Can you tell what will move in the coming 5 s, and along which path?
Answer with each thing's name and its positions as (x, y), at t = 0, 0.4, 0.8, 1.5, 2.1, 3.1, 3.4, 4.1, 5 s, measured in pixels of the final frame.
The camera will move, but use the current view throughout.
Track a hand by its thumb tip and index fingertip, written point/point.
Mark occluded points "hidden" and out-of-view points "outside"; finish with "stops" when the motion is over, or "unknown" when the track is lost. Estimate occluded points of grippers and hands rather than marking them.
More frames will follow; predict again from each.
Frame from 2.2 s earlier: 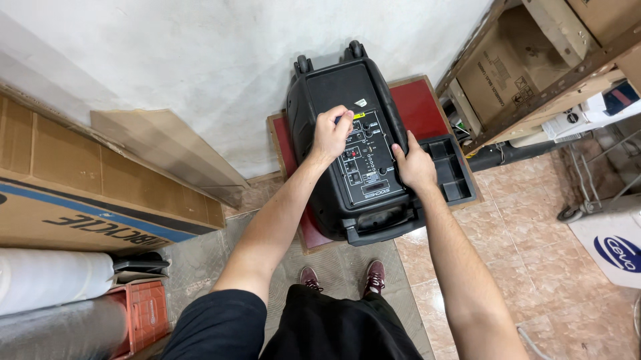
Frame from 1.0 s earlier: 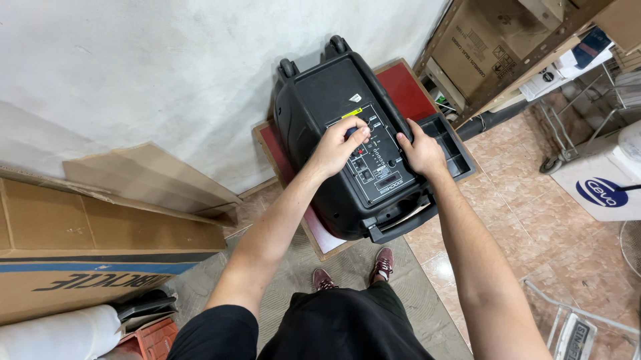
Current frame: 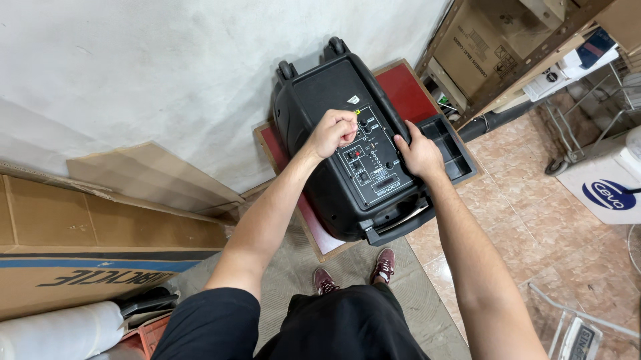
red and blue screwdriver: (342, 125) (332, 135) (345, 130) (346, 145) (346, 147) (362, 154) (361, 151) (359, 145) (363, 154)
left hand: (356, 125)/(347, 137) (348, 135)/(341, 136) (360, 158)/(346, 134) (336, 197)/(334, 152) (339, 194)/(340, 145) (367, 169)/(365, 165) (367, 167)/(364, 164) stops
right hand: (397, 135)/(406, 121) (384, 118)/(392, 100) (355, 135)/(357, 133) (347, 131)/(353, 138) (359, 144)/(360, 145) (367, 162)/(360, 151) (366, 160)/(360, 151) (363, 161)/(363, 145) (372, 157)/(365, 149)

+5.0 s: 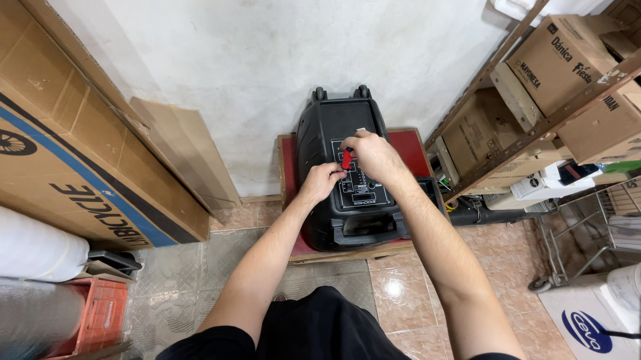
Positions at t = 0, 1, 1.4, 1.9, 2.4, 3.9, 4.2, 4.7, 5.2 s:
red and blue screwdriver: (347, 159) (344, 167) (344, 168) (346, 161) (347, 167) (349, 172) (354, 172) (353, 175) hidden
left hand: (346, 174)/(346, 172) (345, 176)/(345, 174) (345, 178)/(346, 176) (345, 179)/(346, 177) (347, 180)/(346, 178) (347, 182)/(345, 182) (349, 204)/(345, 178) (323, 219)/(342, 187) (324, 218)/(343, 185)
right hand: (350, 154)/(347, 149) (338, 160)/(353, 150) (341, 159)/(354, 153) (342, 162)/(347, 152) (343, 166)/(345, 157) (347, 169)/(351, 165) (357, 172)/(358, 167) stops

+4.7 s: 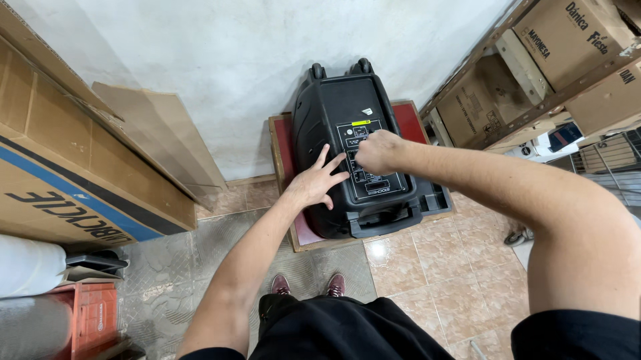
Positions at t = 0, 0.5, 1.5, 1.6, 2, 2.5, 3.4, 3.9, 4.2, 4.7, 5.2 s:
red and blue screwdriver: (361, 164) hidden hidden hidden hidden (381, 157) (371, 169) (372, 173) (372, 184) (377, 171) (378, 182)
left hand: (330, 211)/(348, 176) (332, 210)/(349, 174) (327, 212)/(343, 177) (328, 211)/(343, 176) (337, 209)/(349, 170) (364, 182)/(365, 175) (361, 187)/(363, 183) (368, 191)/(366, 187) (368, 191)/(364, 188) (375, 186)/(370, 173) (380, 191)/(376, 168)
right hand: (365, 160)/(369, 161) (364, 165)/(367, 159) (357, 159)/(358, 158) (358, 161)/(359, 159) (363, 176)/(366, 169) (375, 164)/(381, 142) (371, 177)/(367, 155) (366, 186)/(377, 168) (379, 183)/(371, 173) (367, 180)/(379, 167) (381, 179)/(385, 173)

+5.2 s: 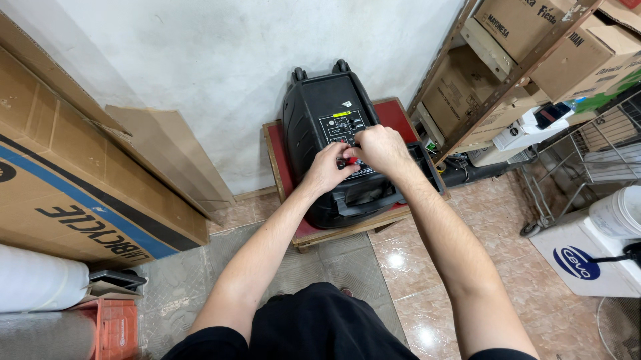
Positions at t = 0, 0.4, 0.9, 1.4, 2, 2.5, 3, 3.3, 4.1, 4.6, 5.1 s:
left hand: (357, 169)/(351, 149) (353, 165)/(350, 151) (355, 173)/(348, 143) (348, 167)/(347, 149) (351, 165)/(348, 137) (354, 165)/(353, 138) (344, 160)/(348, 140) (347, 162)/(349, 139) (357, 152)/(356, 156) (362, 147)/(355, 162) (362, 147)/(358, 154)
right hand: (351, 153)/(355, 148) (343, 152)/(350, 144) (347, 150)/(360, 148) (353, 156)/(344, 145) (344, 152)/(357, 152) (344, 150)/(357, 149) (346, 154)/(352, 150) (336, 152)/(349, 149) (326, 200)/(350, 208) stops

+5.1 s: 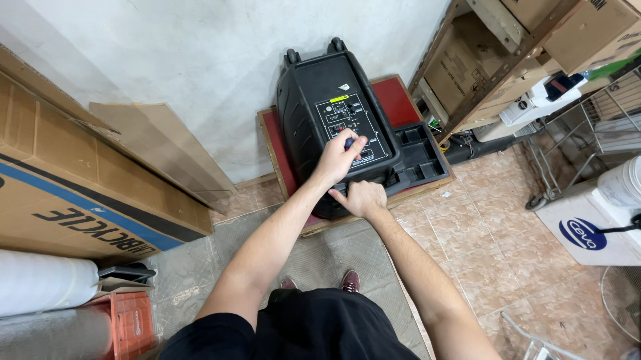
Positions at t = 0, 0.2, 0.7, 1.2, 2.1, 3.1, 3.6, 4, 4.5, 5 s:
red and blue screwdriver: (351, 146) (349, 147) (346, 145) (347, 146) (356, 152) (351, 155) (357, 156) (364, 149) (403, 130) (397, 131)
left hand: (365, 139)/(361, 146) (362, 138)/(358, 148) (357, 137)/(354, 151) (360, 142)/(354, 155) (368, 155)/(359, 162) (366, 147)/(354, 156) (363, 164)/(354, 167) (367, 161)/(360, 159) (386, 159)/(393, 150) (382, 166)/(389, 153)
right hand: (330, 193)/(354, 199) (330, 193)/(353, 201) (329, 194)/(353, 202) (328, 192)/(353, 201) (326, 190)/(351, 200) (326, 190)/(351, 198) (326, 191)/(351, 196) (362, 155)/(378, 132) (399, 129)/(400, 120) (392, 133)/(394, 124)

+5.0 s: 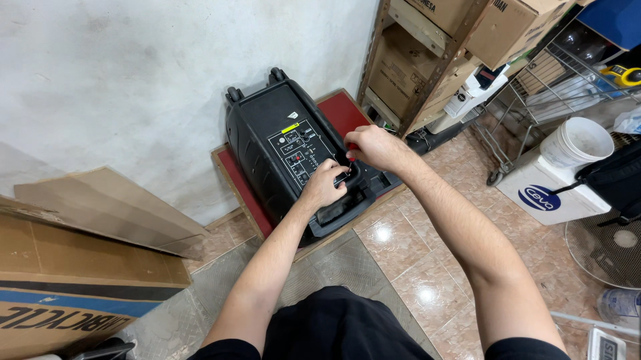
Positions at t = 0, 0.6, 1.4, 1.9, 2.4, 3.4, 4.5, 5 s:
red and blue screwdriver: (352, 151) (352, 153) (346, 172) (347, 173) stops
right hand: (346, 156)/(346, 146) (348, 159)/(346, 148) (346, 158)/(354, 148) (351, 167)/(352, 151) (351, 161)/(354, 153) (351, 172)/(352, 154) (354, 169)/(351, 156) (358, 160)/(360, 158)

